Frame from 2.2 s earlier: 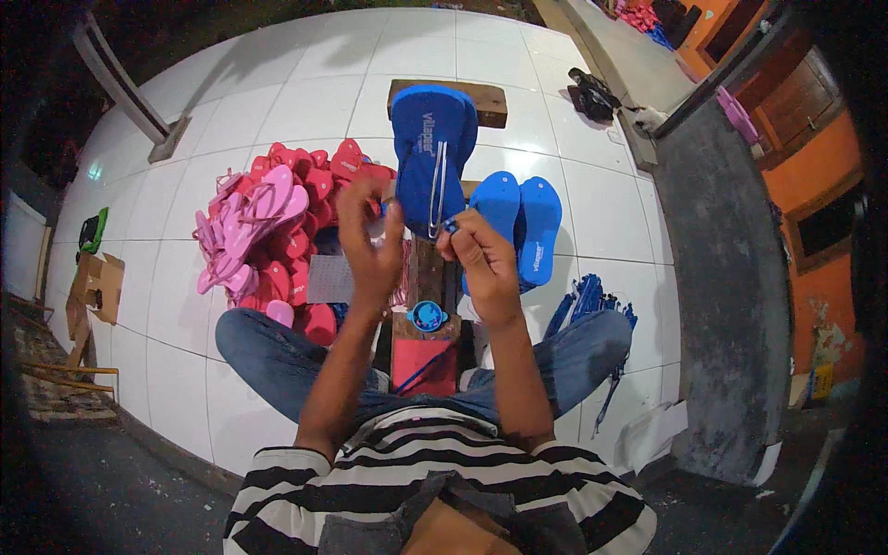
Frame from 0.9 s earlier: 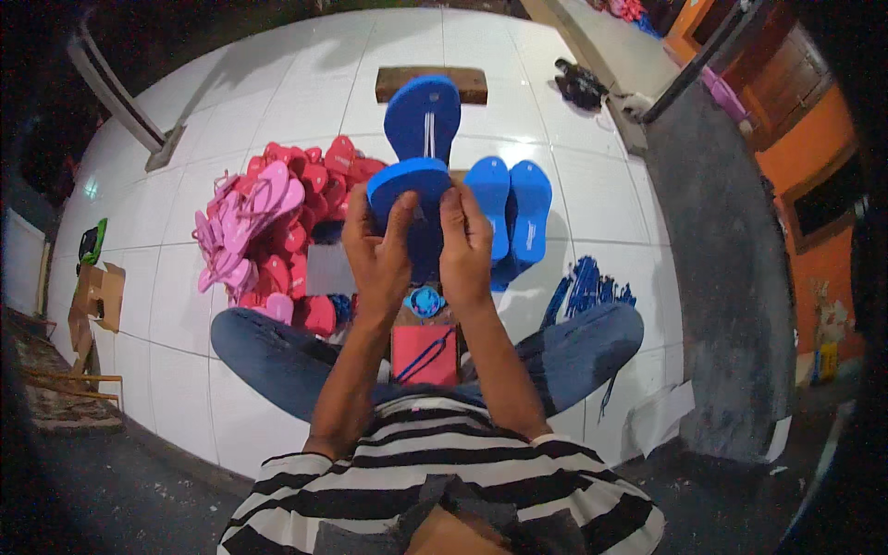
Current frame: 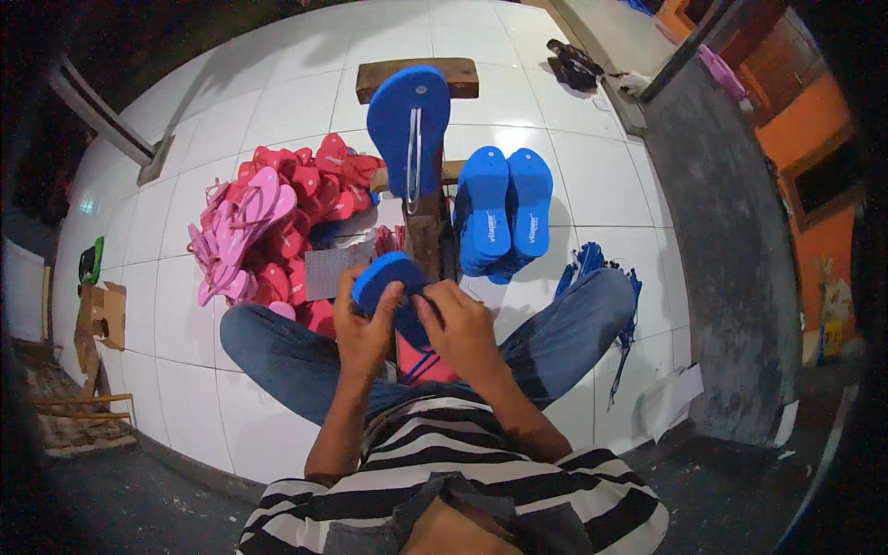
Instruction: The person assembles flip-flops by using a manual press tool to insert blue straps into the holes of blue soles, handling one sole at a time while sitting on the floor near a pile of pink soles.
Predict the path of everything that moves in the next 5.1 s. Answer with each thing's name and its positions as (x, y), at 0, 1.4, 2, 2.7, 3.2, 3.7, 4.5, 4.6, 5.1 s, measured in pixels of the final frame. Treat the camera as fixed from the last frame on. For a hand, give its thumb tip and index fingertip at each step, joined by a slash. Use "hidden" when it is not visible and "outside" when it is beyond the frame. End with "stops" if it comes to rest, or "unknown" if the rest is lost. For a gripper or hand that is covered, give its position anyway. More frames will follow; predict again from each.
blue flip-flop: (395, 294) (508, 307) (521, 281) stops
blue flip-flop sole: (408, 128) (408, 128) (408, 128) (408, 128) (408, 128) (414, 143) (438, 299) (426, 276) (401, 253)
blue flip-flop strap: (420, 366) hidden (443, 335) (424, 300) (430, 198) (438, 204) (453, 367) (450, 304) (411, 309)
left hand: (400, 285)/(377, 273) (483, 335)/(480, 324) (437, 358)/(432, 336) (417, 291)/(428, 278) (382, 169)/(372, 139) (415, 132)/(409, 103) (435, 317)/(426, 292) (431, 289)/(419, 262) (385, 271)/(369, 242)
right hand: (419, 306)/(427, 299) (567, 262)/(576, 263) (497, 272)/(495, 273) (425, 247)/(412, 248) (440, 216)/(432, 182) (443, 201)/(443, 160) (457, 290)/(463, 278) (447, 280)/(466, 258) (471, 258)/(424, 266)

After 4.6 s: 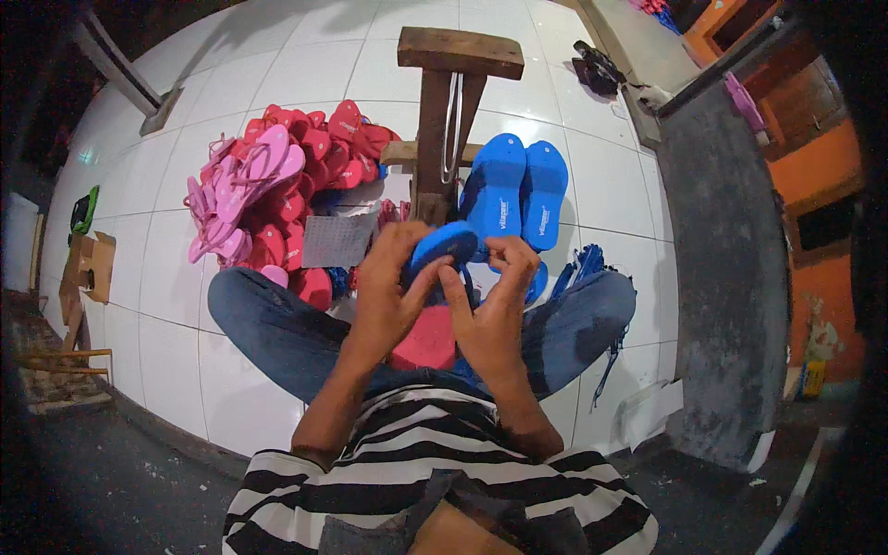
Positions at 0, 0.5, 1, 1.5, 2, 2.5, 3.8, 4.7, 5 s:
blue flip-flop sole: (441, 255) (418, 233) (452, 245) (466, 242) (467, 106) (472, 115) (464, 108) (470, 136) (470, 141)
blue flip-flop strap: (468, 287) (430, 292) hidden hidden hidden (435, 221) (450, 231) (444, 226) (453, 225)
left hand: (445, 270)/(437, 240) (401, 244)/(389, 212) (425, 245)/(421, 212) (430, 209)/(424, 183) (430, 106)/(418, 111) (412, 251)/(411, 250) (456, 70)/(446, 36) (447, 124)/(442, 94) (454, 114)/(455, 103)
right hand: (465, 262)/(486, 242) (486, 243)/(435, 246) (457, 243)/(468, 218) (462, 226)/(482, 192) (474, 121)/(540, 100) (456, 245)/(456, 250) (462, 189)/(460, 180) (449, 187)/(450, 187) (485, 135)/(505, 103)

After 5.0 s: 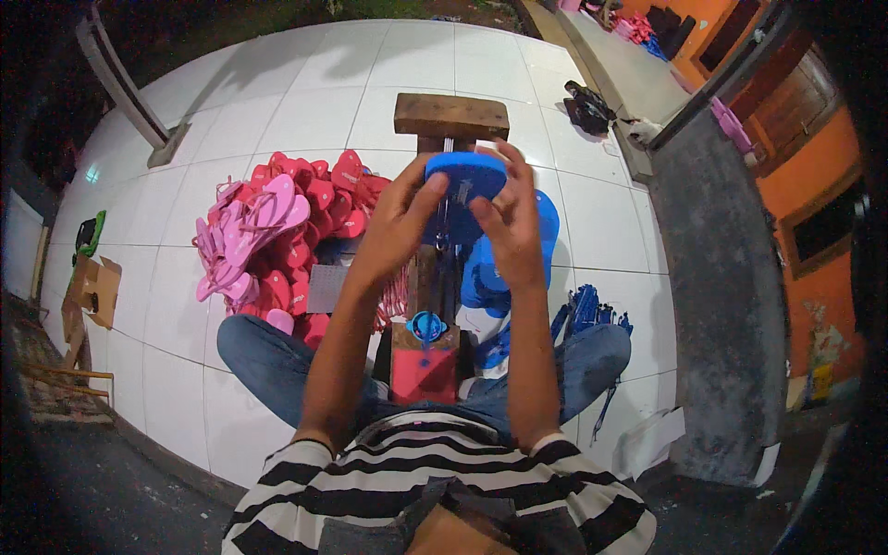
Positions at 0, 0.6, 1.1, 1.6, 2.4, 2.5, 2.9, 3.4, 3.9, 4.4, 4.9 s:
blue flip-flop sole: (465, 191) (450, 271) (467, 249) (453, 268) (456, 299) (458, 279) (463, 215) (464, 206) (465, 197) (460, 232) (459, 281)
blue flip-flop strap: (447, 277) (430, 370) (423, 369) (421, 367) (433, 331) (432, 313) (436, 310) (428, 313) (430, 302) (429, 373) (446, 391)
left hand: (446, 178)/(448, 164) (452, 231)/(448, 219) (464, 221)/(455, 228) (455, 231)/(452, 226) (458, 264)/(449, 243) (456, 250)/(449, 229) (458, 165)/(464, 158) (455, 178)/(458, 167) (455, 180)/(458, 167) (458, 212)/(460, 211) (453, 265)/(453, 258)
right hand: (474, 194)/(493, 162) (452, 251)/(457, 222) (457, 247)/(466, 228) (455, 256)/(459, 228) (452, 272)/(459, 232) (450, 257)/(468, 216) (473, 201)/(521, 174) (450, 246)/(445, 242) (447, 242)/(447, 238) (453, 232)/(461, 207) (452, 292)/(459, 262)

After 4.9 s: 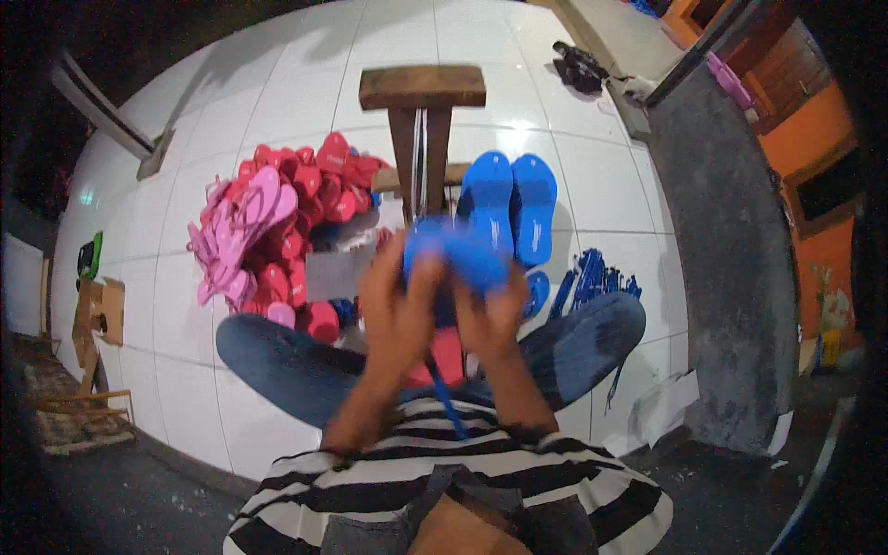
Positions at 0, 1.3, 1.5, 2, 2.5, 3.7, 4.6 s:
blue flip-flop sole: (454, 259) (425, 319) (417, 320) (437, 329) (444, 328) (405, 261) (411, 133)
blue flip-flop strap: (441, 388) (416, 325) (417, 324) (474, 400) (479, 410) (464, 265) hidden
left hand: (437, 254)/(438, 242) (420, 274)/(413, 264) (414, 272)/(399, 260) (429, 293)/(431, 295) (425, 299)/(429, 291) (423, 278)/(383, 257) (394, 215)/(389, 193)
right hand: (440, 281)/(446, 245) (419, 313)/(431, 310) (421, 327)/(432, 326) (443, 312)/(425, 325) (439, 326)/(446, 324) (446, 257)/(448, 238) (408, 256)/(412, 227)

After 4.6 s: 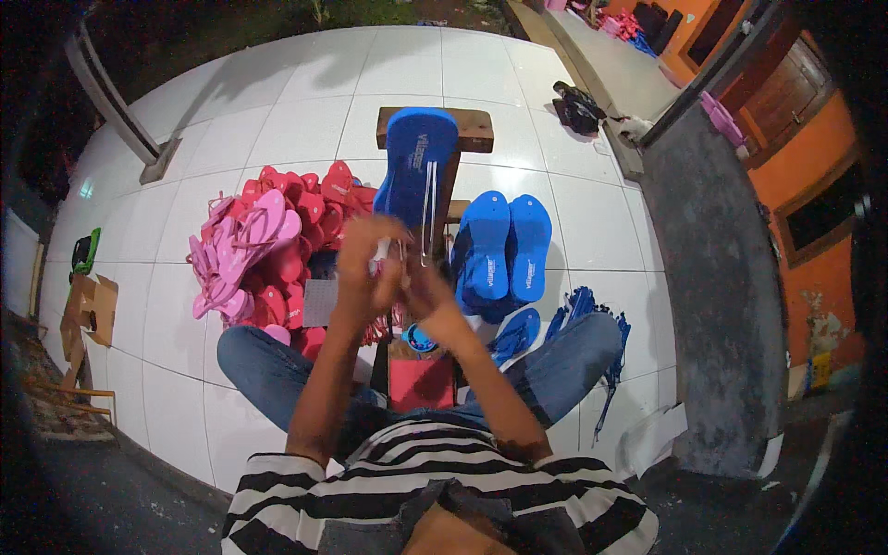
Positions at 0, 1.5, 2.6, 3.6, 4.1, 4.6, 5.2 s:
blue flip-flop: (515, 337) (515, 337) (515, 337) (515, 337) (505, 334) (572, 308) (415, 314)
blue flip-flop sole: (416, 173) (417, 203) (409, 335) (406, 327) (435, 348) (384, 339) (368, 294)
blue flip-flop strap: hidden (428, 254) hidden (411, 325) (439, 339) (385, 330) (372, 289)
left hand: (397, 249)/(393, 228) (416, 188)/(405, 173) (407, 370)/(398, 347) (349, 339)/(354, 332) (388, 382)/(400, 357) (370, 401)/(372, 359) (350, 337)/(371, 325)
right hand: (406, 289)/(411, 261) (444, 252)/(427, 255) (421, 351)/(429, 316) (519, 322)/(538, 323) (519, 323)/(548, 324) (615, 340)/(629, 329) (466, 374)/(473, 347)

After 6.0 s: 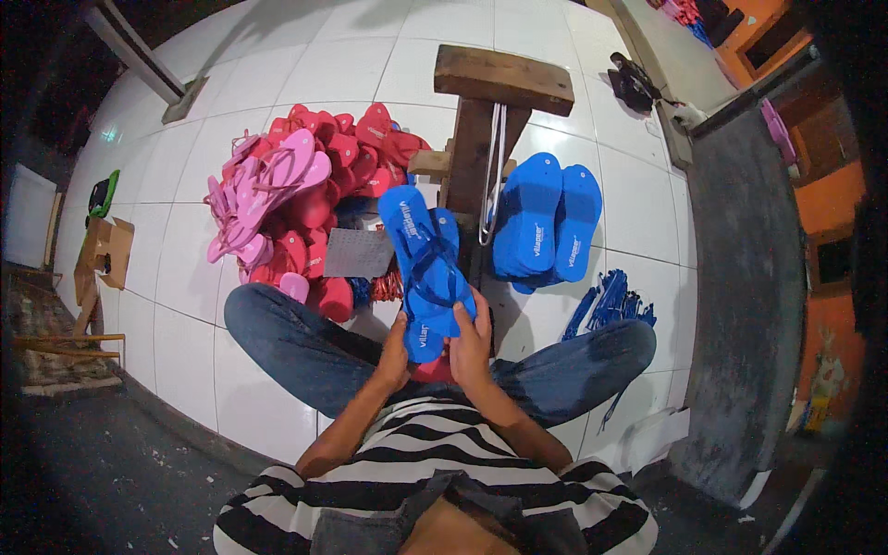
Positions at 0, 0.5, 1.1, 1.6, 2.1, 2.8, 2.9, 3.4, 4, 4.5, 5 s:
blue flip-flop: (423, 257) (361, 244) (267, 273) (294, 278) stops
blue flip-flop sole: (430, 312) (390, 275) (299, 259) (324, 285) stops
blue flip-flop strap: (434, 277) (388, 252) hidden hidden hidden hidden hidden hidden hidden hidden hidden
grey sticker sheet: (358, 253) (358, 253) (358, 253) (395, 268) (457, 286) (611, 268) (600, 285) stops
pair of blue soles: (531, 212) (531, 212) (531, 212) (531, 212) (531, 212) (531, 212) (531, 212) (531, 212) (529, 207) (479, 269) (482, 253)
left hand: (400, 309)/(424, 308) (404, 295)/(387, 280) (308, 251)/(299, 248) (372, 247)/(370, 237) (409, 285)/(416, 262) (461, 311)/(465, 304) (468, 313)/(471, 307) (463, 300)/(465, 296) (475, 250)/(468, 229) (466, 297)/(476, 267) (472, 273)/(462, 245)
right hand: (462, 304)/(467, 289) (425, 275)/(433, 250) (432, 280)/(432, 271) (429, 283)/(433, 271) (458, 303)/(457, 291) (613, 289)/(615, 298) (600, 298)/(602, 307) (559, 230)/(583, 224) (513, 250)/(567, 230) (480, 300)/(521, 260) (493, 281)/(510, 245)

